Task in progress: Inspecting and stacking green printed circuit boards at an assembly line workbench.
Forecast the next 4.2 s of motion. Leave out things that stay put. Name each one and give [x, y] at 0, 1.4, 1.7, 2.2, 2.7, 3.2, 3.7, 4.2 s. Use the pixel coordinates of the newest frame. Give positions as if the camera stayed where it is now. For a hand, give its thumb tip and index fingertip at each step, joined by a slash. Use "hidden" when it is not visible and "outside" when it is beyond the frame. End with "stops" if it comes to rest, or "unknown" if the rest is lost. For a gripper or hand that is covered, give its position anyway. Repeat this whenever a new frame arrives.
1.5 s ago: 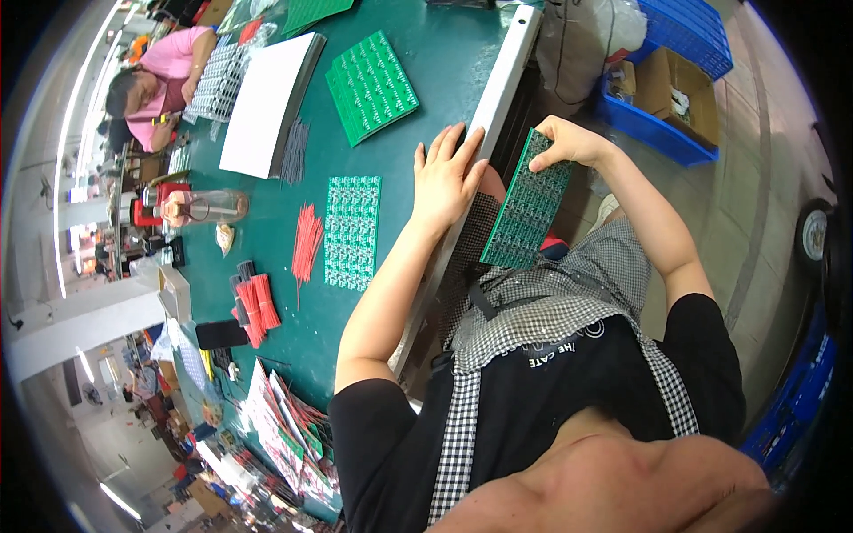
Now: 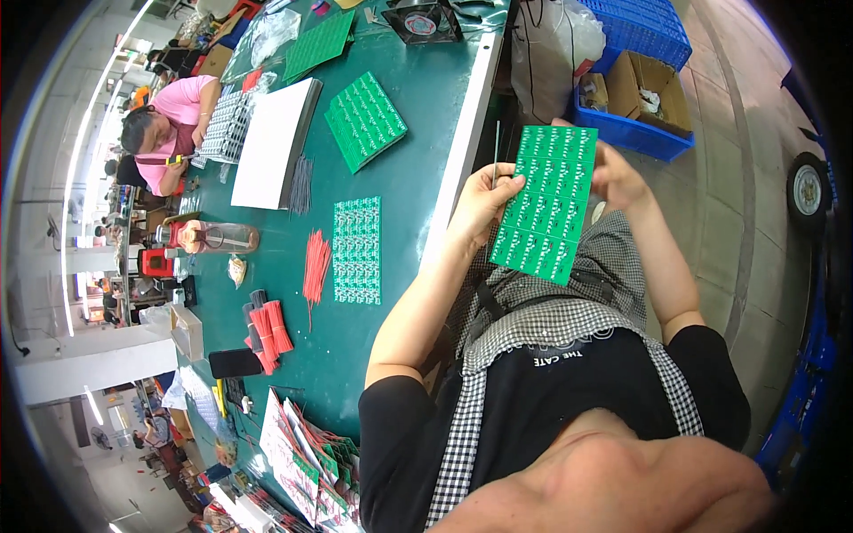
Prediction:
green circuit board panel: [546, 203] [502, 187] [497, 186] [503, 181] [497, 182] stops
left hand: [524, 176]/[524, 175] [468, 191]/[452, 155] [463, 193]/[449, 157] [459, 190]/[447, 157] unknown
right hand: [590, 177]/[560, 131] [506, 168]/[501, 163] [501, 167]/[497, 161] [506, 162]/[501, 157] [502, 162]/[496, 156] [499, 159]/[493, 153] stops

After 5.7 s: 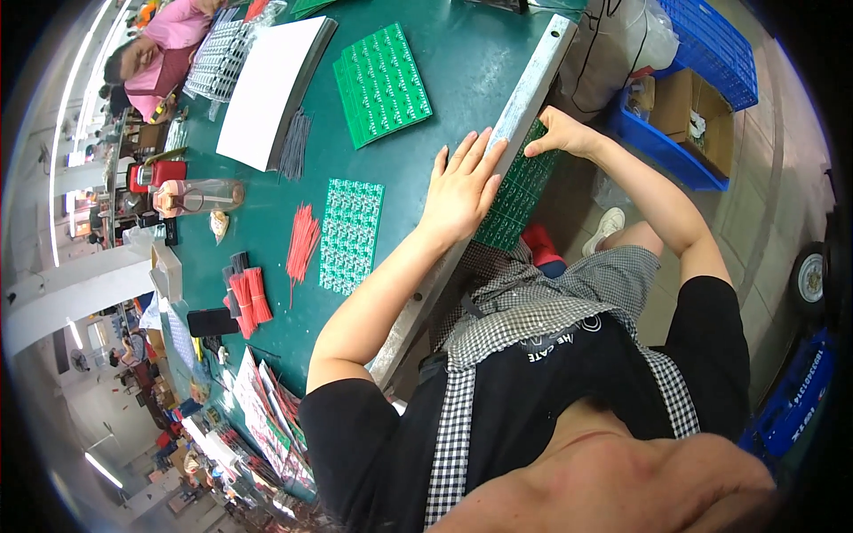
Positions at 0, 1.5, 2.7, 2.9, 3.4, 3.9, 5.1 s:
green circuit board panel: [516, 189] [552, 256] [517, 222] stops
left hand: [496, 179]/[502, 140] [532, 221]/[519, 234] [478, 189]/[487, 159] [484, 190]/[493, 159] [494, 189]/[496, 155] [500, 192]/[501, 158] [495, 193]/[496, 154]
right hand: [523, 153]/[508, 130] [571, 195]/[562, 178] [526, 198]/[515, 182] [524, 192]/[512, 177] [524, 198]/[514, 178] [534, 200]/[522, 184] [528, 220]/[515, 199]

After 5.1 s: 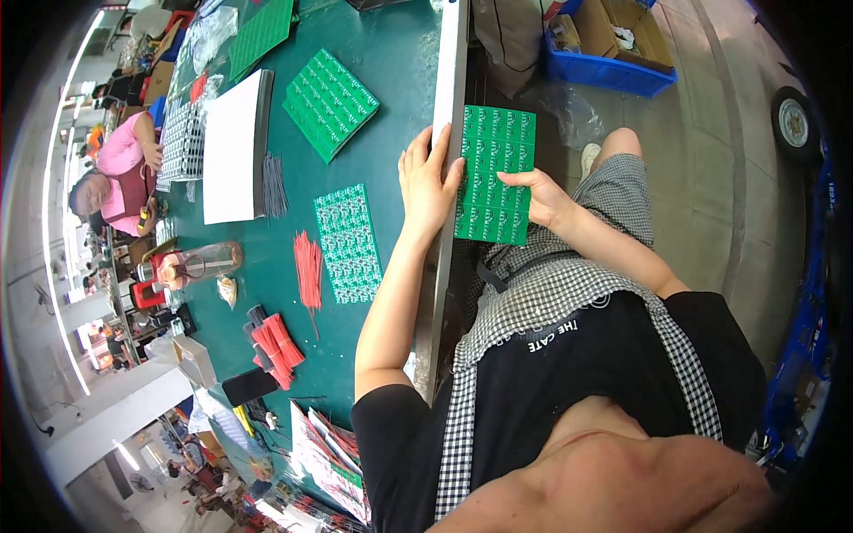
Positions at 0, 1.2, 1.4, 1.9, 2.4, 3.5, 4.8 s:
green circuit board panel: [494, 175] [463, 162] [495, 167] [499, 161] [500, 159] [514, 140] [498, 156]
right hand: [500, 172]/[481, 161] [456, 156]/[446, 139] [493, 160]/[475, 145] [506, 151]/[490, 145] [512, 147]/[495, 132] [518, 122]/[501, 121] [504, 138]/[484, 132]

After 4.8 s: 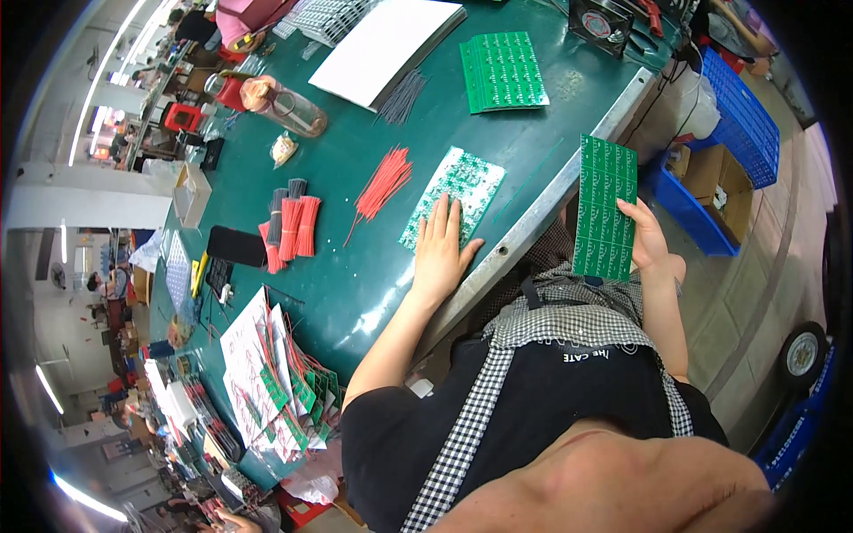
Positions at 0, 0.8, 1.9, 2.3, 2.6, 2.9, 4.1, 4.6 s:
green circuit board panel: [606, 209] [531, 172] [411, 166] [454, 165] [465, 168] [449, 182] [339, 165] [339, 163]
green circuit board panel: [453, 200] [430, 217] [455, 188] stops
left hand: [481, 241]/[455, 201] [415, 283]/[430, 254] [392, 238]/[386, 223] [427, 233]/[425, 218] [438, 230]/[420, 207] [445, 222]/[431, 196] [349, 171]/[332, 169] [373, 168]/[346, 159]
right hand: [620, 200]/[608, 185] [543, 157]/[527, 134] [469, 164]/[443, 148] [471, 152]/[450, 153] [479, 152]/[458, 156] [467, 160]/[449, 172] [514, 45]/[504, 50] outside/[510, 7]

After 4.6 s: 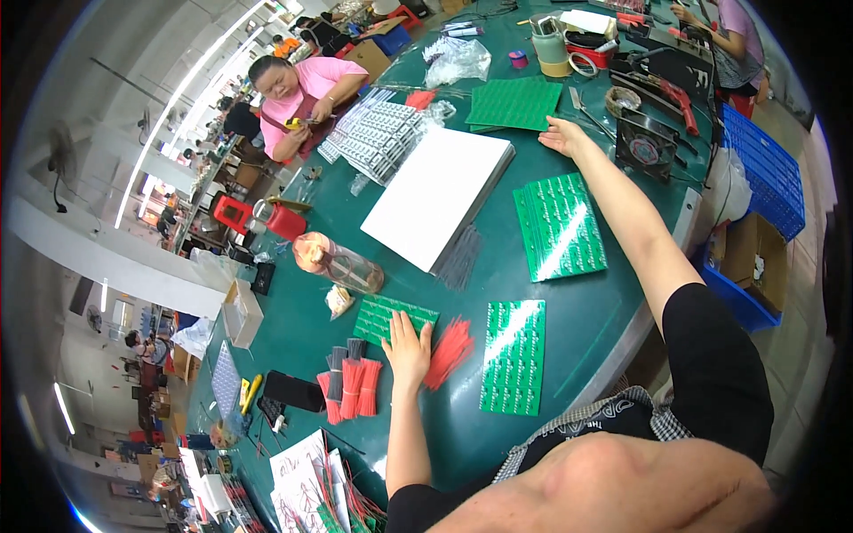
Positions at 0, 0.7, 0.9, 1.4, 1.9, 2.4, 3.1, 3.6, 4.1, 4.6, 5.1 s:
large green circuit board sheet: [514, 103] [542, 131] [559, 265] [549, 192] [519, 95] [516, 106] stops
green circuit board panel: [561, 227] [561, 227] [561, 227] [561, 227] [561, 227] [560, 226] [576, 222] [657, 413] [651, 383] [653, 375] [656, 376]
left hand: [428, 326]/[400, 313] [440, 272]/[460, 255] [476, 267]/[500, 250] [454, 290]/[461, 268] [552, 388]/[532, 340] [544, 389]/[535, 349] [555, 369]/[539, 328] [625, 389]/[627, 347] [607, 355]/[614, 321] stops
right hand: [544, 115]/[546, 125] [623, 130]/[621, 137] [660, 264]/[667, 268] [605, 190]/[593, 185] [535, 89]/[533, 92] [583, 208]/[602, 208] [583, 193]/[584, 196] [658, 376]/[646, 362] [642, 350]/[635, 338] stops

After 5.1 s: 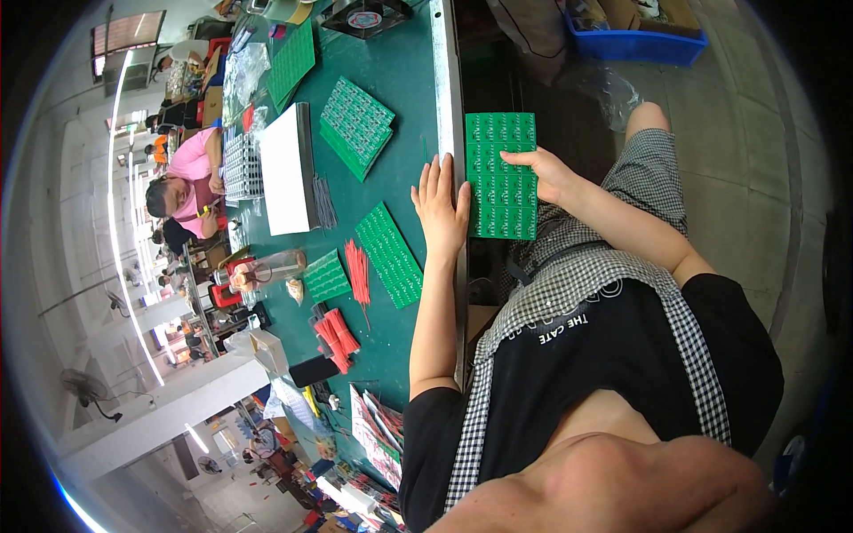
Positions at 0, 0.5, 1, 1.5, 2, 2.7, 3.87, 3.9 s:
green circuit board panel: [501, 176] [500, 173] [499, 171] [508, 165] [504, 158] [519, 158] [514, 148] [517, 146]
right hand: [501, 152]/[489, 146] [500, 151]/[488, 145] [488, 160]/[475, 155] [490, 153]/[477, 147] [482, 150]/[469, 146] [511, 131]/[497, 136] [517, 115]/[514, 123] [521, 115]/[519, 120]

